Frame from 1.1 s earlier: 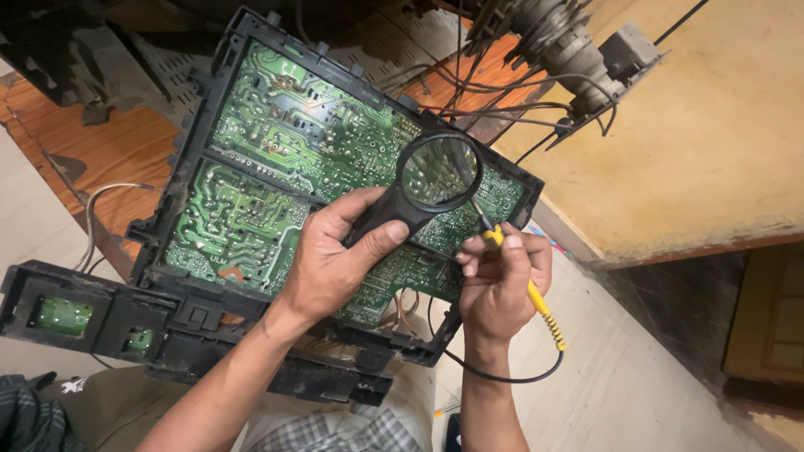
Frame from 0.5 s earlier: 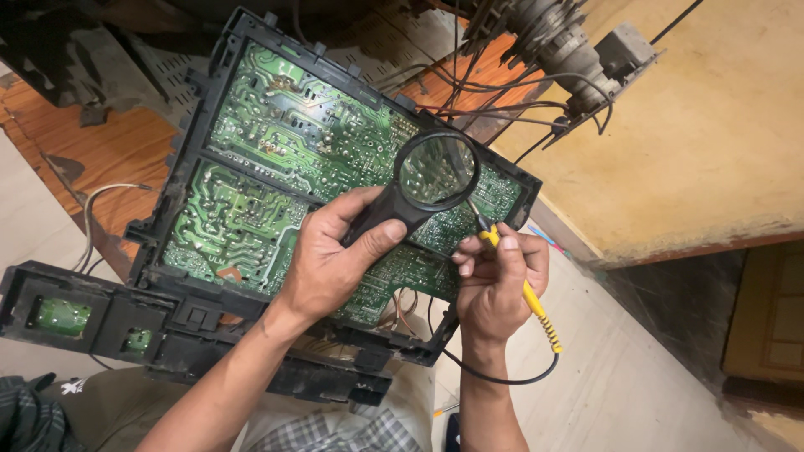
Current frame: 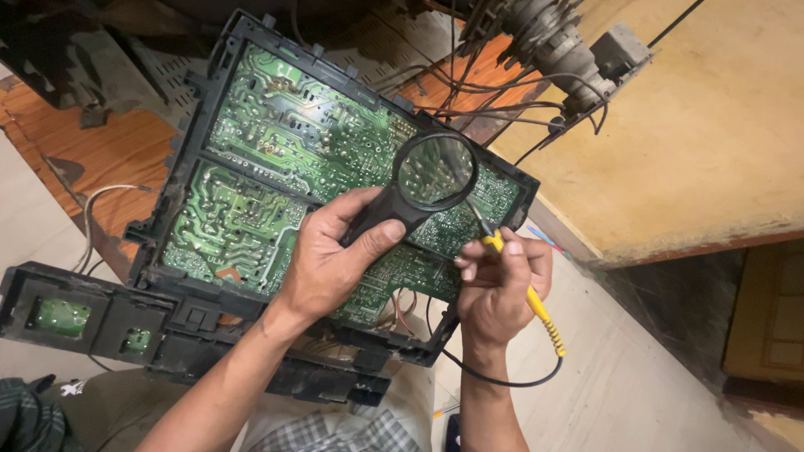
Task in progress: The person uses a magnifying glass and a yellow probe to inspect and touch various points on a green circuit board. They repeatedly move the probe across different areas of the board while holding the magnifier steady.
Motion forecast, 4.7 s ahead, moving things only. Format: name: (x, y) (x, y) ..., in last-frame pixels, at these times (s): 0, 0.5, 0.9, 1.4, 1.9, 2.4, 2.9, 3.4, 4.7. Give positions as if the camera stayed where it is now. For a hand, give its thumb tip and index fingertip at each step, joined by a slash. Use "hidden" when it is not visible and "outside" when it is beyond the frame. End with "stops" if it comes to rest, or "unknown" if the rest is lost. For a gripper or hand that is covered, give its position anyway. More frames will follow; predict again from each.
black magnifying glass: (412, 195) (411, 195) (413, 196) (411, 195) (410, 194) (409, 194) (410, 197) (384, 342) (280, 348)
yellow soldering iron probe: (500, 247) (496, 243) (494, 242) (486, 245) (486, 246) (490, 247) (607, 281) (547, 244) (514, 96)
left hand: (397, 229)/(401, 200) (397, 230)/(401, 198) (397, 230)/(401, 198) (396, 229)/(403, 198) (396, 229)/(402, 198) (395, 228)/(401, 197) (395, 232)/(399, 198) (364, 376)/(373, 345) (265, 382)/(272, 343)
right hand: (520, 245)/(510, 239) (514, 240)/(504, 234) (514, 239)/(505, 234) (506, 241)/(496, 238) (504, 239)/(495, 237) (512, 243)/(502, 239) (635, 297)/(623, 278) (528, 259)/(537, 245) (505, 89)/(514, 94)

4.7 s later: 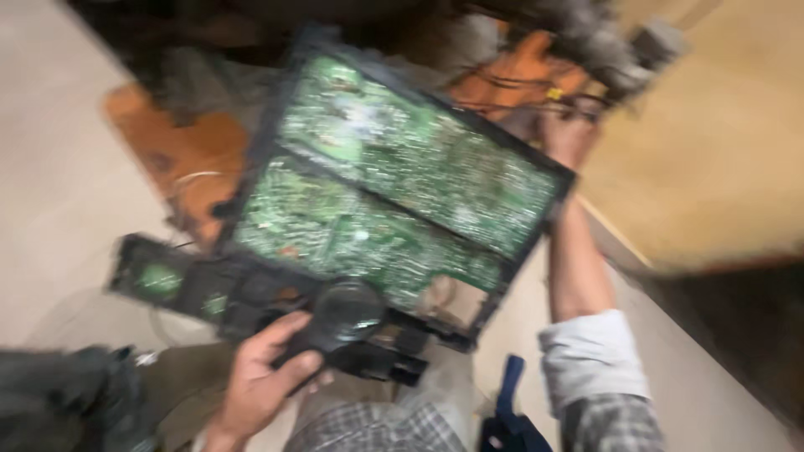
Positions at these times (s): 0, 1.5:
black magnifying glass: (325, 330) (506, 346)
yellow soldering iron probe: (555, 97) (541, 111)
left hand: (311, 360)/(318, 326) (497, 381)/(487, 355)
right hand: (547, 90)/(556, 95) (525, 326)/(511, 318)

